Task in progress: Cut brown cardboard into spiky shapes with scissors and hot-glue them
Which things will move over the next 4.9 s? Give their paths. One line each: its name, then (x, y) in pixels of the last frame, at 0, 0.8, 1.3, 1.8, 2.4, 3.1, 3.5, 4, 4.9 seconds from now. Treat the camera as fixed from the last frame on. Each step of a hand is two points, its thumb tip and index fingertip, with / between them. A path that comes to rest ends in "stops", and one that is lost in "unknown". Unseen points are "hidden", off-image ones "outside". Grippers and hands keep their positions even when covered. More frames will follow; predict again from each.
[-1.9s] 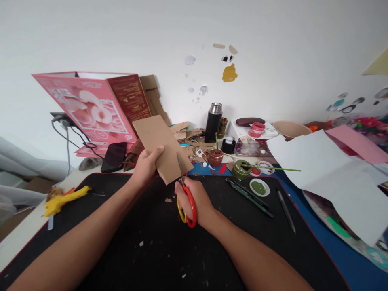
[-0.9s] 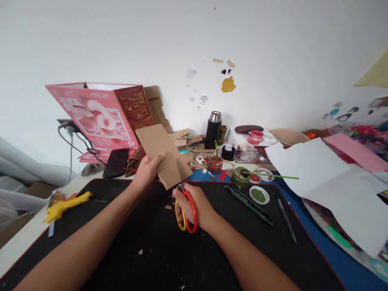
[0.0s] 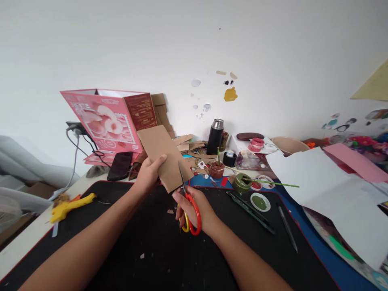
brown cardboard piece: (165, 157) (144, 146) (143, 145) (145, 146) (156, 150) (163, 155) (164, 156) (168, 159) (169, 160)
red and yellow scissors: (187, 202) (180, 205) (181, 206) (181, 205) (183, 203) (185, 204) (186, 203) (188, 199) (189, 198)
left hand: (168, 155)/(167, 156) (146, 144)/(144, 143) (145, 143)/(142, 142) (146, 144)/(143, 142) (158, 149)/(158, 148) (167, 153)/(165, 154) (169, 154)/(165, 160) (175, 159)/(170, 167) (175, 160)/(171, 162)
right hand: (171, 192)/(173, 198) (164, 202)/(168, 208) (166, 202)/(166, 206) (169, 206)/(164, 203) (172, 195)/(167, 199) (174, 192)/(169, 202) (174, 192)/(170, 201) (178, 187)/(174, 201) (180, 185)/(176, 201)

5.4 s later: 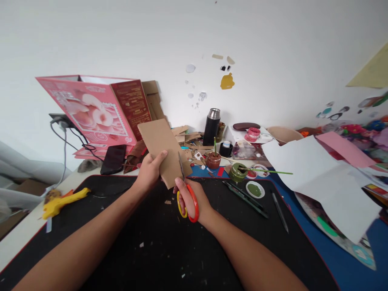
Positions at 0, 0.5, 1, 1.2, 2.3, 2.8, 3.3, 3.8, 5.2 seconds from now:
brown cardboard piece: (164, 152) (164, 151) (129, 132) (151, 142) (129, 112) (141, 118) (153, 124) (151, 124) (160, 127)
red and yellow scissors: (186, 188) (185, 188) (179, 194) (191, 183) (184, 192) (179, 196) (178, 198) (177, 199) (181, 196)
left hand: (171, 150)/(167, 152) (167, 148)/(165, 150) (135, 130)/(127, 129) (150, 138)/(149, 138) (133, 125)/(131, 134) unknown
right hand: (176, 176)/(174, 193) (175, 178)/(172, 192) (163, 186)/(167, 197) (183, 170)/(177, 180) (168, 185)/(171, 191) (163, 197)/(163, 196) (165, 201)/(161, 194) (163, 204)/(160, 194) (168, 191)/(163, 189)

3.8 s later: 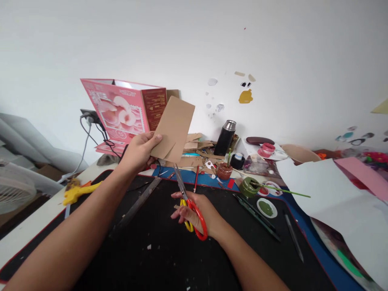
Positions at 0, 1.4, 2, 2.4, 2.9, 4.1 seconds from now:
brown cardboard piece: (173, 129) (181, 133) stops
left hand: (166, 136)/(164, 141) (174, 141)/(172, 145) (173, 140)/(172, 144) (174, 141)/(173, 145) (174, 141)/(173, 145) (171, 139)/(171, 143)
right hand: (177, 207)/(170, 197) (182, 195)/(174, 192) (182, 199)/(174, 191) (181, 203)/(173, 191) (177, 205)/(172, 191) (179, 202)/(174, 190)

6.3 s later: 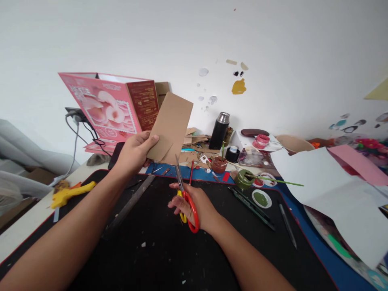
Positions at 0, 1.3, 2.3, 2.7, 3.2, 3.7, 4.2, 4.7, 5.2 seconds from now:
left hand: (162, 136)/(160, 142) (163, 137)/(164, 142) (163, 138)/(166, 139) (163, 138)/(165, 139) (164, 138)/(165, 142) (162, 138)/(163, 141) (166, 139)/(164, 145) stops
right hand: (170, 196)/(168, 187) (171, 190)/(169, 186) (174, 186)/(177, 196) (174, 187)/(177, 198) (172, 188)/(175, 197) (166, 197)/(174, 195) (166, 196)/(173, 189) (172, 188)/(175, 196) (174, 188)/(178, 199)

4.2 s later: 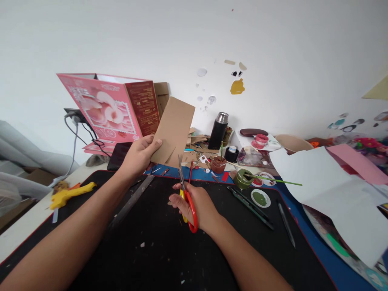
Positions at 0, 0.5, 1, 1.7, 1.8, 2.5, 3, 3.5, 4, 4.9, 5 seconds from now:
right hand: (165, 196)/(172, 189) (170, 188)/(174, 196) (173, 188)/(177, 199) (173, 190)/(178, 199) (170, 192)/(176, 198) (166, 195)/(173, 195) (175, 185)/(178, 197) (177, 185)/(179, 199) (177, 187)/(180, 199) (165, 198)/(175, 195) (165, 197)/(175, 195)

